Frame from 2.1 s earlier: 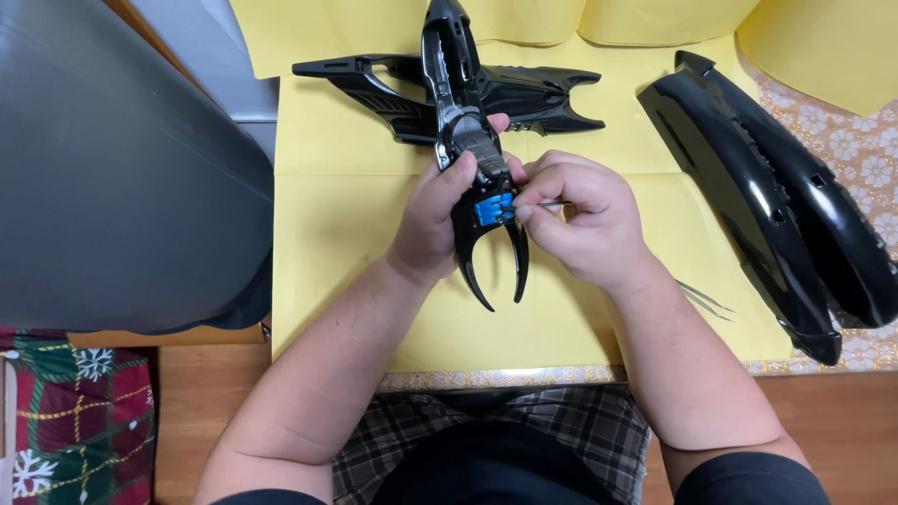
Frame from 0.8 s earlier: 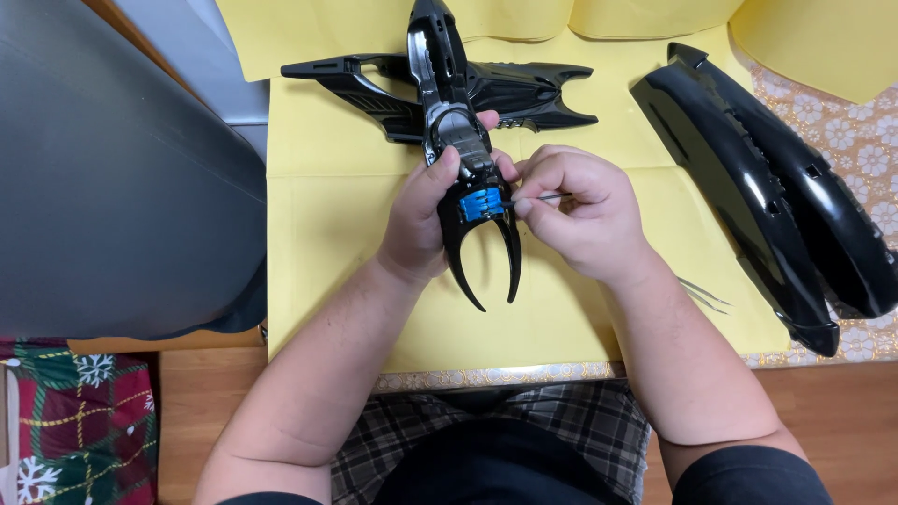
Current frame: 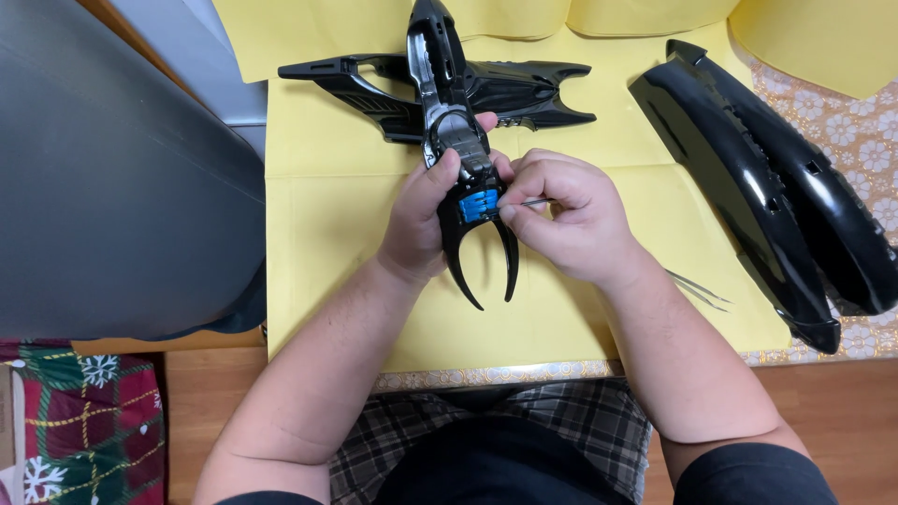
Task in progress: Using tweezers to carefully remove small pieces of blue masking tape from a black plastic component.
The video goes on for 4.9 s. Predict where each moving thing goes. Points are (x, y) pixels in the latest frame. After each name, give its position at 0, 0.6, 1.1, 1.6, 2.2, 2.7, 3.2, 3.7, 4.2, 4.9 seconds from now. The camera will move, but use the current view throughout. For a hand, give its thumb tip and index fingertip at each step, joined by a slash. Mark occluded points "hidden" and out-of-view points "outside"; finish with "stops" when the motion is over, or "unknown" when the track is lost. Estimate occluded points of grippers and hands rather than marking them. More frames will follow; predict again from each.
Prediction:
left hand: (453, 156)/(494, 117) (451, 159)/(496, 122) (453, 158)/(497, 124) (453, 157)/(497, 124) (456, 156)/(497, 124) (457, 157)/(497, 124) (457, 156)/(496, 124) (437, 156)/(498, 108) (434, 151)/(482, 99) (439, 156)/(479, 105)
right hand: (503, 210)/(509, 215) (508, 212)/(517, 213) (504, 213)/(512, 214) (507, 211)/(515, 211) (503, 214)/(512, 214) (502, 215)/(509, 215) (501, 213)/(507, 214) (538, 189)/(538, 184) (505, 211)/(503, 213) (498, 212)/(500, 212)

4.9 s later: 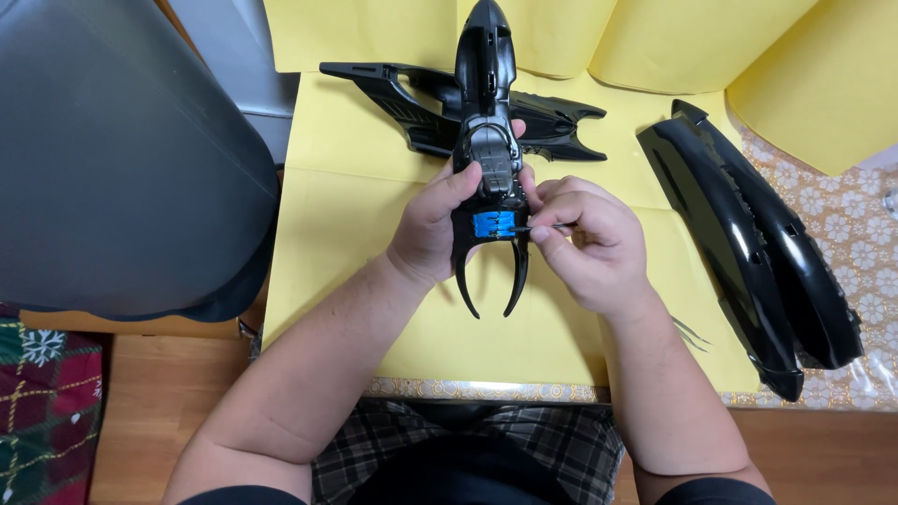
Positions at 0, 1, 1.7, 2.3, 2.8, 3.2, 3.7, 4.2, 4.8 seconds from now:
right hand: (526, 228)/(528, 228) (530, 211)/(531, 211) (526, 214)/(526, 215) (524, 216)/(523, 216) (522, 215)/(523, 215) (527, 211)/(531, 210) (517, 216)/(524, 220) (529, 212)/(540, 216) (527, 219)/(538, 219)

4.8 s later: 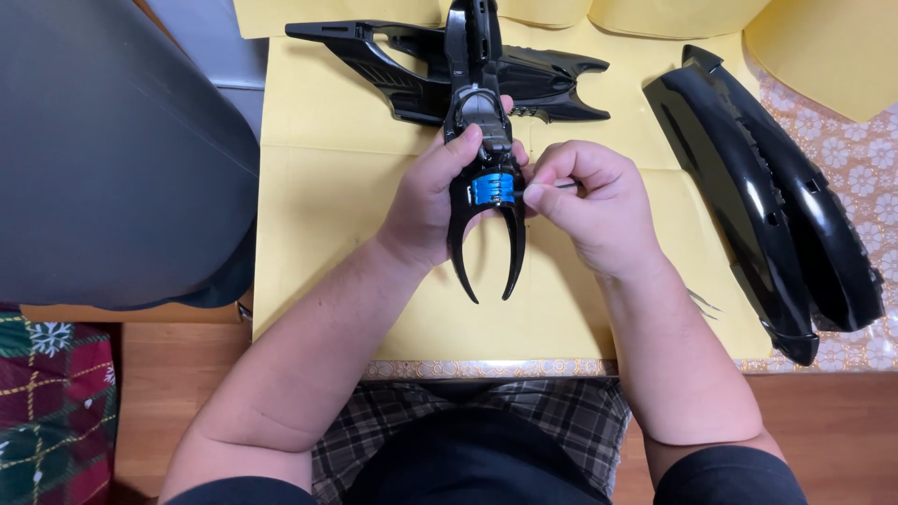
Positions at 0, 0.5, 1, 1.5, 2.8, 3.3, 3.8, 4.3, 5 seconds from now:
left hand: (479, 128)/(505, 103) (479, 130)/(503, 106) (482, 131)/(504, 108) (480, 132)/(509, 100) (479, 127)/(522, 121) stops

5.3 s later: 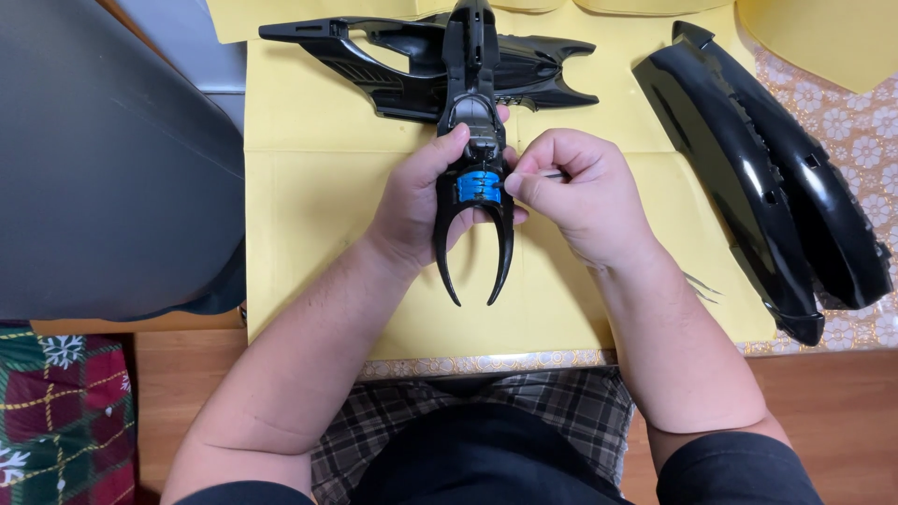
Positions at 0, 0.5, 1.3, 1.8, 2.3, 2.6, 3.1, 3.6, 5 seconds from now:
black pronged plastic component with blue tape: (474, 133) (476, 134) (476, 132) (472, 127) (461, 101) (461, 109) (464, 118) (453, 120) (443, 107)
thin dark metal tweezer tool: (535, 175) (534, 178) (540, 178) (541, 169) (558, 149) (570, 166) (540, 203) (538, 199) (530, 196)
left hand: (468, 129)/(508, 115) (471, 130)/(507, 114) (470, 129)/(510, 113) (469, 129)/(505, 106) (465, 135)/(496, 80) (456, 156)/(502, 77) (469, 174)/(501, 80) (467, 174)/(496, 77) (462, 154)/(475, 63)
right hand: (501, 184)/(508, 180) (500, 188)/(507, 184) (500, 191)/(508, 185) (510, 177)/(517, 171) (534, 158)/(543, 152) (537, 175)/(549, 173) (516, 214)/(529, 215) (514, 209)/(527, 208) (497, 202)/(510, 203)

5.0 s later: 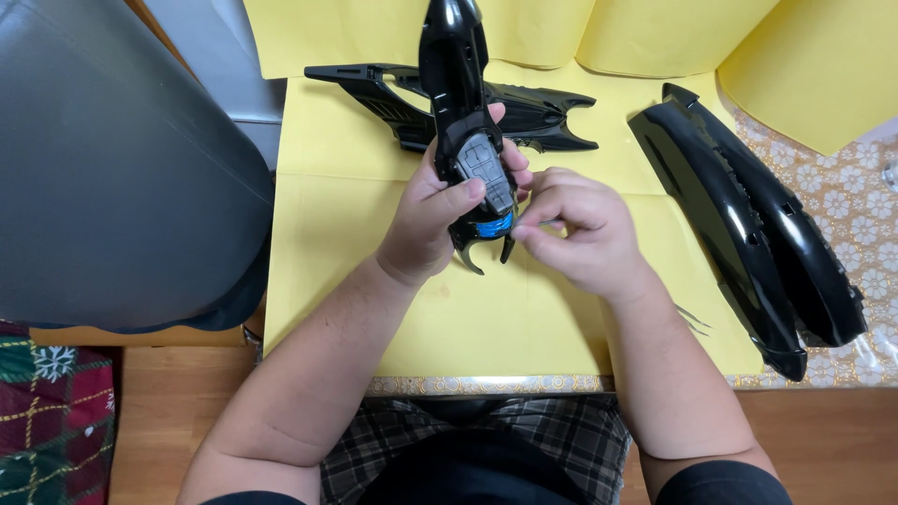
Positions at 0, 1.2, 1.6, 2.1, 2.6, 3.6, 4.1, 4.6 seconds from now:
black pronged plastic component with blue tape: (469, 144) (449, 146) (451, 153) stops
thin dark metal tweezer tool: (540, 226) (566, 181) (566, 192) (570, 190) (572, 190) (559, 193) (557, 195) (565, 186)
left hand: (484, 185)/(498, 110) (476, 164)/(473, 126) (483, 168)/(467, 135) (482, 167)/(465, 134) (488, 168)/(467, 135) (490, 161)/(468, 138) stops
right hand: (510, 230)/(522, 231) (545, 184)/(556, 170) (545, 187)/(552, 181) (548, 184)/(555, 180) (544, 189)/(552, 188) (537, 190)/(547, 189) (535, 188)/(543, 189) (541, 182)/(547, 183)

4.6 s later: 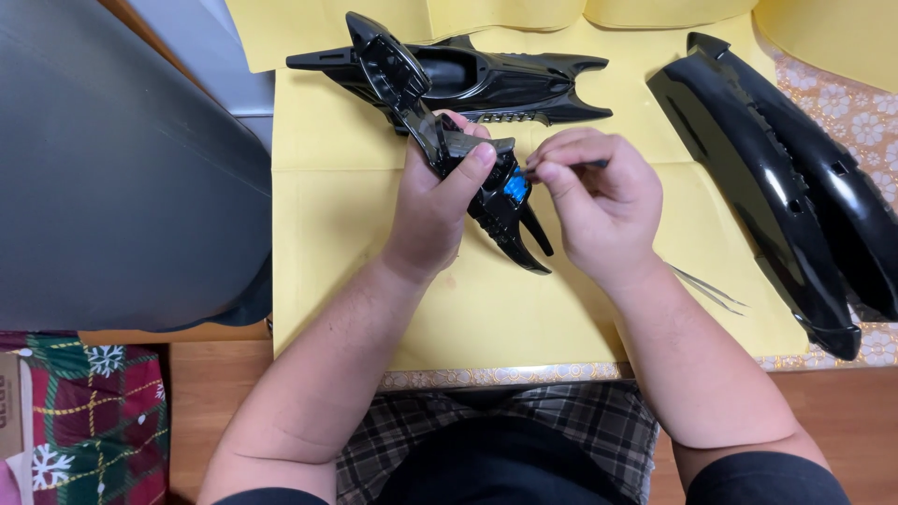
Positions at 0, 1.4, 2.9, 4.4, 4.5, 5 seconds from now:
thin dark metal tweezer tool: (567, 167) (550, 182) (559, 174) (568, 176) (570, 175) (564, 184)
left hand: (489, 146)/(465, 124) (480, 142)/(456, 119) (483, 148)/(466, 135) (480, 159)/(470, 125) (479, 162)/(473, 122) (468, 170)/(475, 110)
right hand: (540, 165)/(547, 165) (538, 174)/(530, 171) (548, 168)/(546, 170) (548, 177)/(549, 175) (553, 173)/(557, 170) (548, 185)/(547, 183)

